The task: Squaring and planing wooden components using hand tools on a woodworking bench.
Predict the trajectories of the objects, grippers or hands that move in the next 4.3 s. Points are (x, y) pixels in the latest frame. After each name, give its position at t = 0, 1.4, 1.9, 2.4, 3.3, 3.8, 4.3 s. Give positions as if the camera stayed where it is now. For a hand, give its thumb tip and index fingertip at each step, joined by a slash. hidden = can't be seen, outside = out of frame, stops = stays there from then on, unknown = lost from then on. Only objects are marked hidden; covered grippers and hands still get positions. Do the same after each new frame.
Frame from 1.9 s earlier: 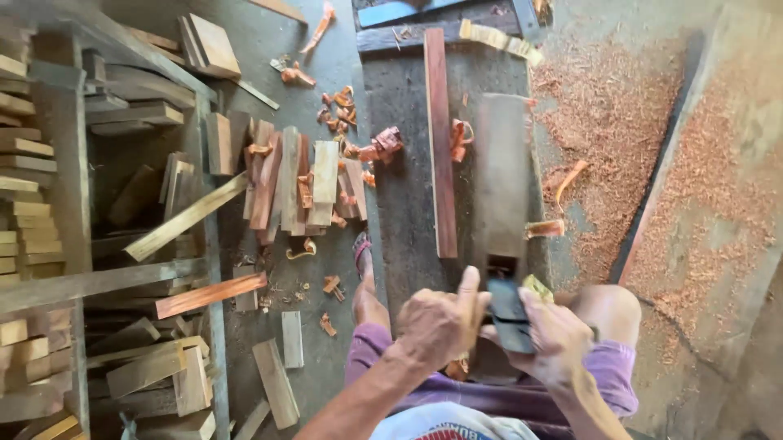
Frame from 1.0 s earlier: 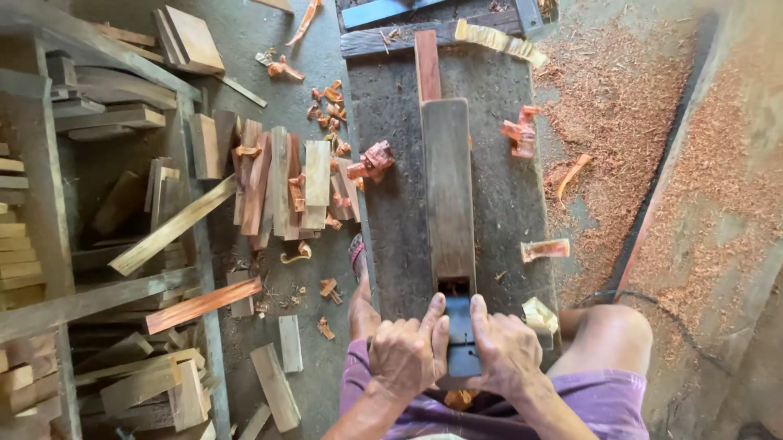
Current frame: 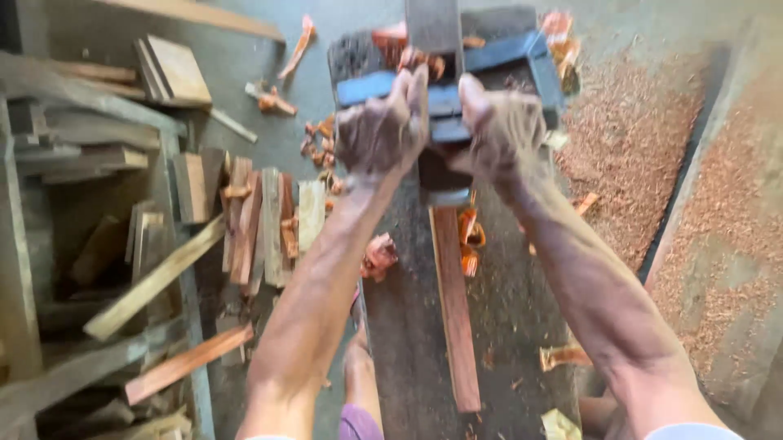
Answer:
long wooden hand plane: (437, 61) (420, 52) (531, 322) (499, 272) (424, 155) (412, 47) (508, 317)
reddish wooden strip: (450, 269) (450, 269) (450, 269) (460, 259) (454, 338) (454, 338) (457, 239)
left hand: (415, 83)/(403, 84) (405, 84)/(394, 79) (436, 305)/(409, 277) (472, 318)/(427, 285) (420, 222)/(408, 198) (404, 84)/(387, 69) (481, 328)/(435, 286)
right hand: (431, 141)/(460, 108) (425, 145)/(452, 105) (549, 422)/(559, 385) unknown

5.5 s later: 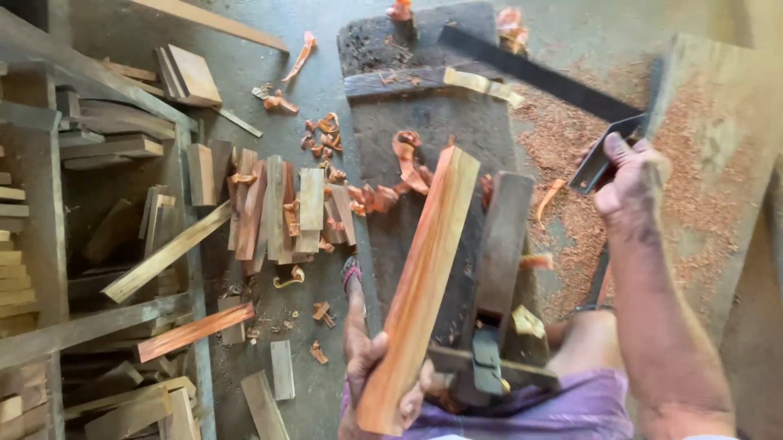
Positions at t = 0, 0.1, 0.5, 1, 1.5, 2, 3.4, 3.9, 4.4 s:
reddish wooden strip: (422, 287) (400, 296) (495, 397) outside outside (482, 340) (442, 299) (415, 226) (389, 235)
metal try square: (569, 92) (558, 105) (500, 162) (468, 180) (438, 182) (423, 233) (467, 286) (480, 159) (423, 218)
left hand: (371, 338)/(420, 360) (354, 343)/(406, 353) outside/(453, 355) outside/(494, 383) outside/(490, 377) (471, 336)/(471, 309) (435, 314)/(437, 298) (410, 274)/(406, 245) (403, 303)/(392, 263)
right hand: (611, 133)/(608, 130) (602, 159)/(594, 157) (538, 206)/(543, 199) (517, 216)/(512, 202) (494, 208)/(490, 201) (485, 257)/(480, 248) (529, 320)/(525, 314) (496, 202)/(500, 197) (424, 262)/(428, 262)

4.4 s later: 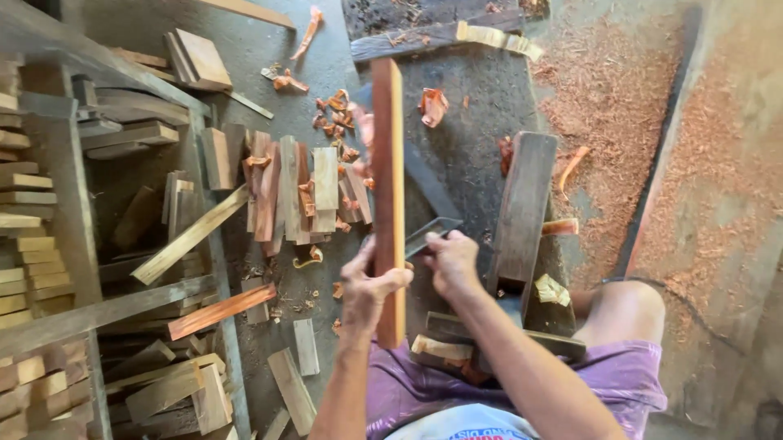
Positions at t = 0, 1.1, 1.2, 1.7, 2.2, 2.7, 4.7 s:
long wooden hand plane: (514, 257) (503, 242) (510, 236) (500, 240) (536, 287) (550, 289) hidden
reddish wooden strip: (389, 202) (457, 121) (463, 122) (446, 132) (438, 140) (450, 147) (431, 139)
left hand: (407, 273)/(395, 233) (479, 188)/(452, 174) (481, 186)/(453, 171) (474, 211)/(437, 172) (454, 222)/(424, 185) (469, 243)/(444, 224) (449, 193)/(414, 162)
right hand: (430, 235)/(434, 235) (495, 361)/(504, 308) (490, 353)/(501, 300) (483, 339)/(501, 278) (550, 369)/(566, 329) (547, 392)/(584, 335) unknown

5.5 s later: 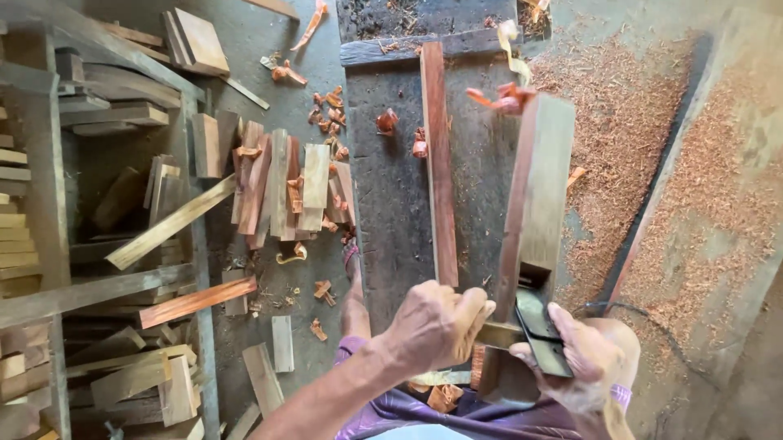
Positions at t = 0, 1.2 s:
long wooden hand plane: (530, 251) (438, 16)
left hand: (488, 303)/(469, 305) (422, 44)/(402, 29)
right hand: (506, 332)/(546, 296) (436, 91)/(463, 49)

